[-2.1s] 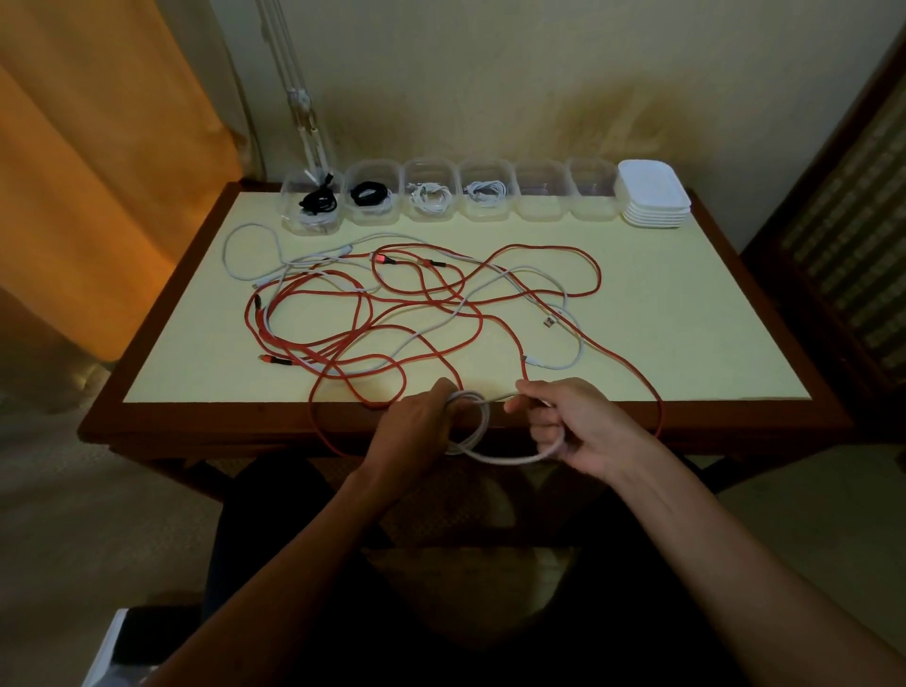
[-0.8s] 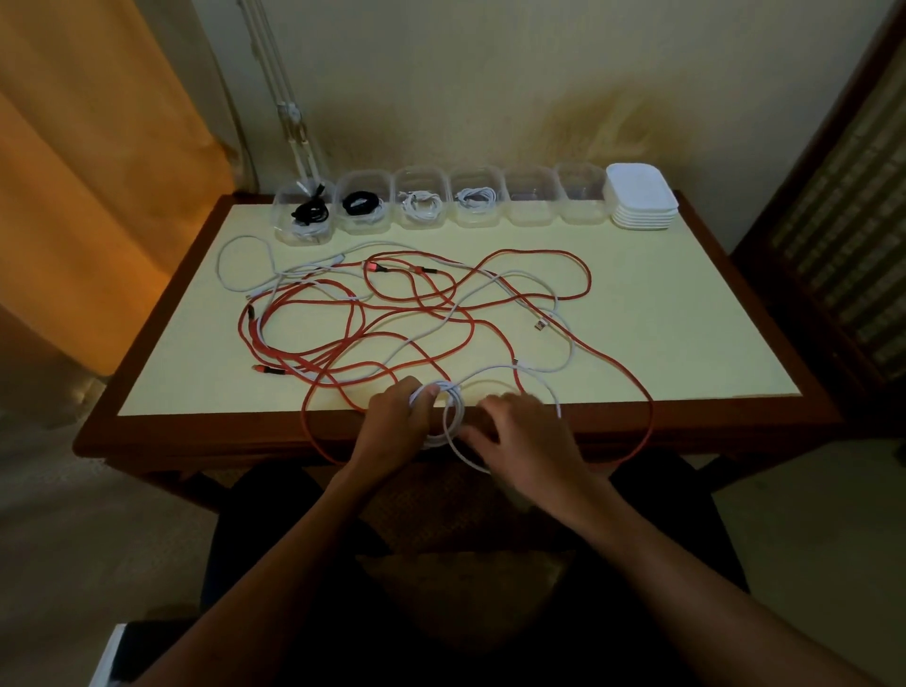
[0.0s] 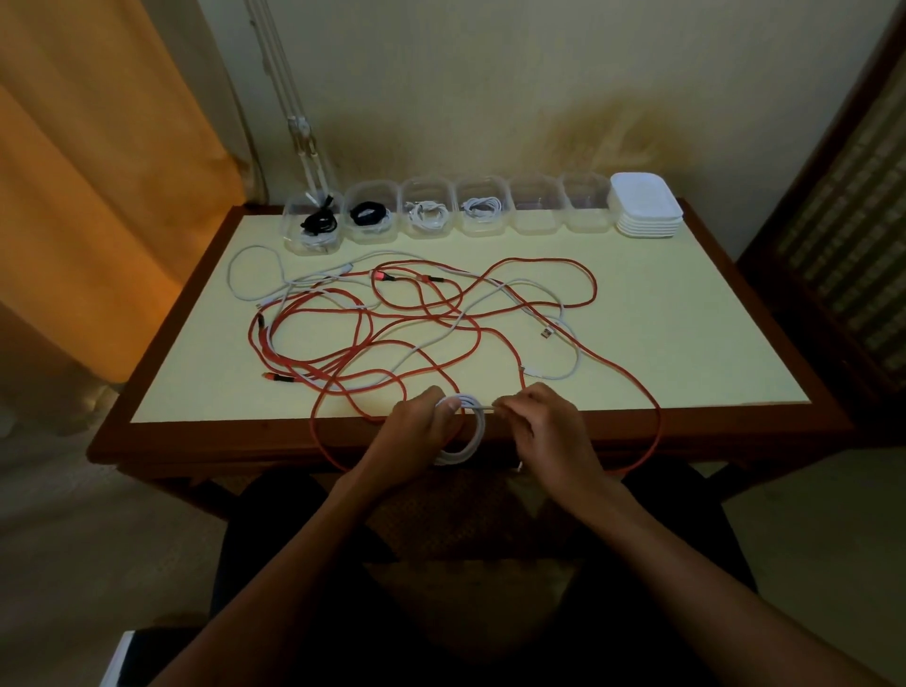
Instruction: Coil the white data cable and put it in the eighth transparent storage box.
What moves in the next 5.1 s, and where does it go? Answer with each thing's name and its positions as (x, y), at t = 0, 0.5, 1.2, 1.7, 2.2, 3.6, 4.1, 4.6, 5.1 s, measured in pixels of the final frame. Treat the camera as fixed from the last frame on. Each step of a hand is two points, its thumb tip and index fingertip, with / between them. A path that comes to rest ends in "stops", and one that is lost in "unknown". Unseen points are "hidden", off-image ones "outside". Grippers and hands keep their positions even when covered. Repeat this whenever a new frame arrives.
white data cable: (464, 429) (478, 435) (477, 448) (488, 439) (497, 439) (537, 407) (536, 397) (522, 396) (522, 417)
left hand: (455, 396)/(455, 415) (471, 411)/(460, 408) (468, 394)/(470, 422) (476, 398)/(456, 409) (489, 447)/(471, 422) (435, 394)/(442, 378) (413, 384)/(425, 378) (443, 449)/(429, 466) (480, 436)/(490, 448)
right hand: (504, 412)/(496, 394) (493, 412)/(480, 419) (487, 441)/(474, 405) (502, 416)/(495, 386) (509, 417)/(500, 395) (554, 421)/(539, 410) (568, 399)/(546, 400) (551, 387)/(527, 396) (546, 403)/(528, 409)

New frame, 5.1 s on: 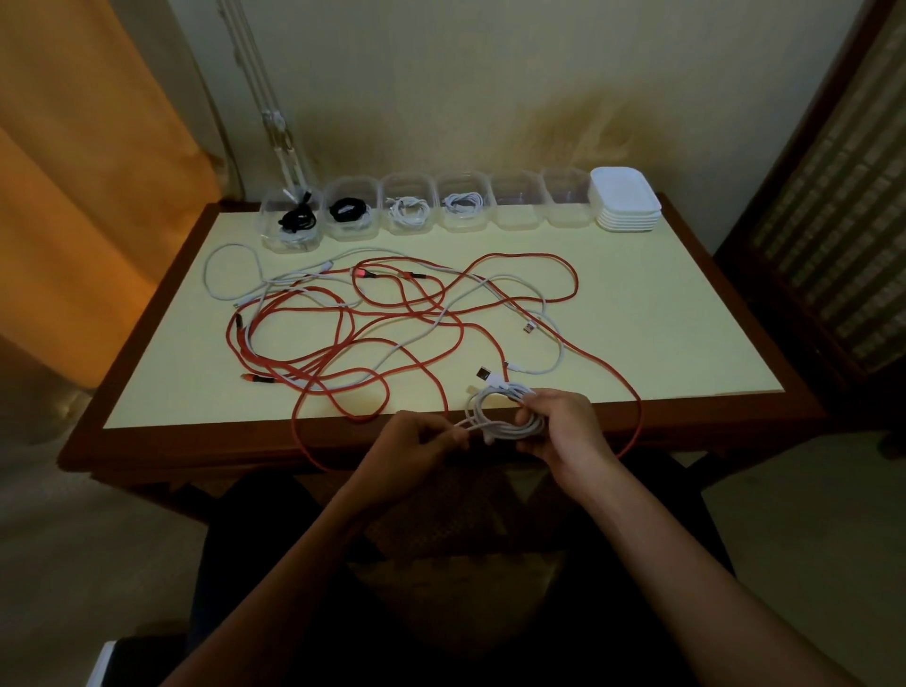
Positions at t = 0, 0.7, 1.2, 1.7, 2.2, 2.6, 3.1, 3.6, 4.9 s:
white data cable: (504, 412) (486, 428) (471, 441) (455, 451) (450, 455) (449, 453) (456, 445) (459, 444) (501, 390)
left hand: (463, 433)/(473, 445) (445, 439)/(455, 437) (450, 438)/(464, 439) (452, 444)/(459, 430) (447, 449)/(452, 431) (435, 438)/(441, 428) (440, 423)/(449, 421) (458, 417)/(473, 413) (442, 380)/(456, 382)
right hand: (528, 398)/(510, 404) (509, 415)/(487, 427) (492, 418)/(493, 403) (450, 459)/(454, 457) (473, 439)/(464, 455) (484, 441)/(473, 446) (484, 437)/(466, 438) (466, 446)/(449, 444) (510, 393)/(500, 387)

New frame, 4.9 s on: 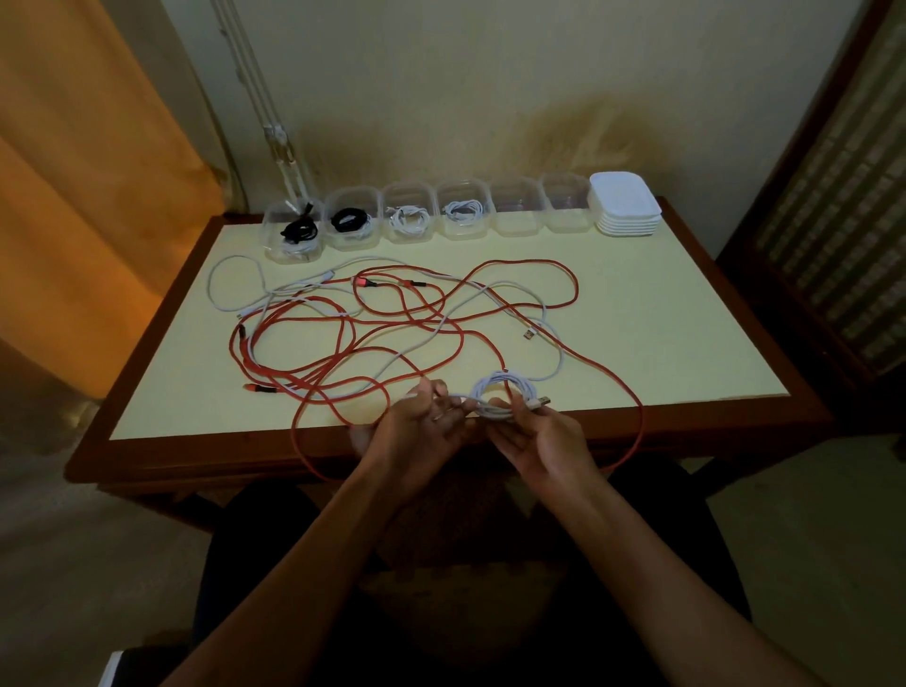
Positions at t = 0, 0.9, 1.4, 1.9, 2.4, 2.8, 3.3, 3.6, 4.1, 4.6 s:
white data cable: (500, 398) (470, 407) (454, 440) (459, 447) (454, 429) (444, 417) (454, 407) (462, 414) (454, 354) (443, 216)
left hand: (441, 388)/(455, 391) (430, 453)/(450, 454) (451, 401)/(471, 408) (459, 405)/(468, 400) (443, 397)/(460, 395) (435, 381)/(451, 380) (447, 360)/(452, 351) (471, 369)/(466, 352) (424, 313)/(427, 317) (400, 301)/(391, 279)
right hand: (510, 401)/(499, 395) (490, 408)/(473, 399) (478, 431)/(459, 432) (465, 409)/(464, 395) (508, 364)/(500, 366) (481, 386)/(468, 375) (451, 400)/(446, 379) (459, 411)/(459, 385) (470, 338)/(470, 342) (452, 205)/(453, 213)

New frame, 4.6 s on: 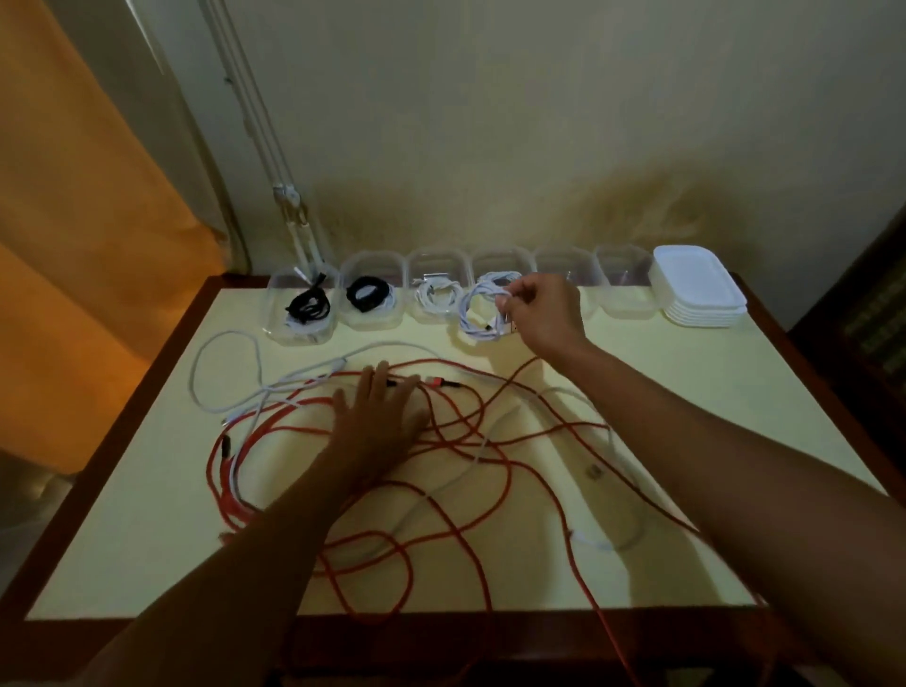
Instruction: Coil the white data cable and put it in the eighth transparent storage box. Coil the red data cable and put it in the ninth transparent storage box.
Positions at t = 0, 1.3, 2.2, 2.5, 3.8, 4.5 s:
white data cable: (487, 309) (503, 279) stops
red data cable: (507, 456) (497, 428) (490, 402) (536, 422) (647, 286) (649, 151)
left hand: (426, 409)/(414, 374) (416, 401)/(405, 369) (393, 486)/(407, 441) (399, 395)/(416, 392) (545, 292)/(565, 307) outside
right hand: (500, 299)/(501, 309) (465, 375)/(465, 379) (471, 321)/(462, 327) (528, 330)/(517, 336) (825, 38)/outside (562, 224)/(564, 271)

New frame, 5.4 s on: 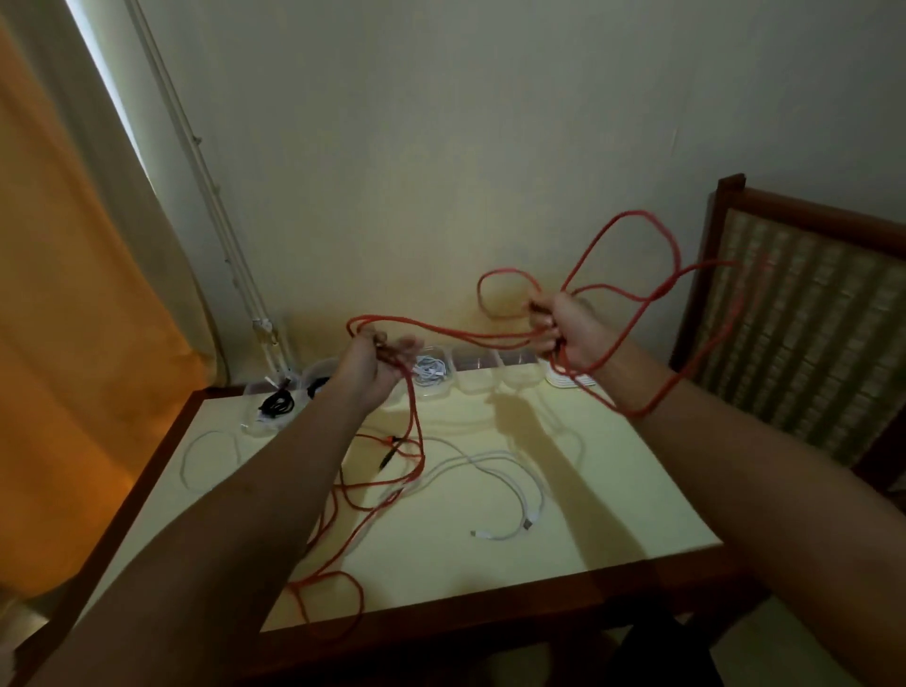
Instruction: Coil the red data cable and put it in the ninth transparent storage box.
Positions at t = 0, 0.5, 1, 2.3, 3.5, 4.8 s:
red data cable: (545, 326) (486, 394) (504, 337) outside (433, 590) (408, 621)
right hand: (531, 301)/(531, 306) (449, 409)/(441, 396) (479, 292)/(475, 317) outside/(435, 662) (454, 582)/(442, 561) (424, 642)/(415, 650)

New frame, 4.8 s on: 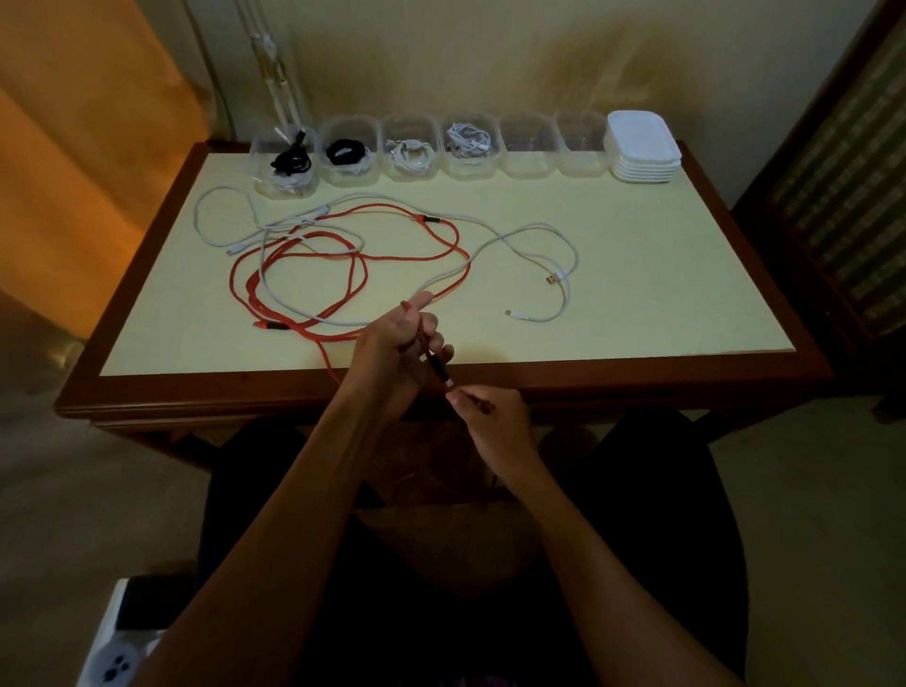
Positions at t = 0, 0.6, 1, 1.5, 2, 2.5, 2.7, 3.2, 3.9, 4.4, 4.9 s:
red data cable: (440, 371) (428, 406) (460, 389) (467, 381) (438, 432) (467, 383) (483, 374) (422, 410) (480, 383) (417, 388) (471, 376)
left hand: (419, 318)/(433, 295) (410, 340)/(423, 345) (450, 393)/(477, 400) (450, 378)/(460, 383) (410, 344)/(440, 371) (466, 369)/(471, 395) (461, 360)/(465, 373) (416, 340)/(427, 341) (472, 376)/(483, 404) (386, 307)/(406, 311) (455, 352)/(472, 394)
right hand: (454, 393)/(444, 398) (458, 447)/(450, 447) (490, 356)/(478, 370) (488, 369)/(469, 356) (461, 449)/(440, 441) (488, 352)/(476, 346) (494, 348)/(478, 341) (470, 427)/(455, 427) (488, 352)/(495, 359) (459, 445)/(445, 439) (482, 343)/(480, 346)

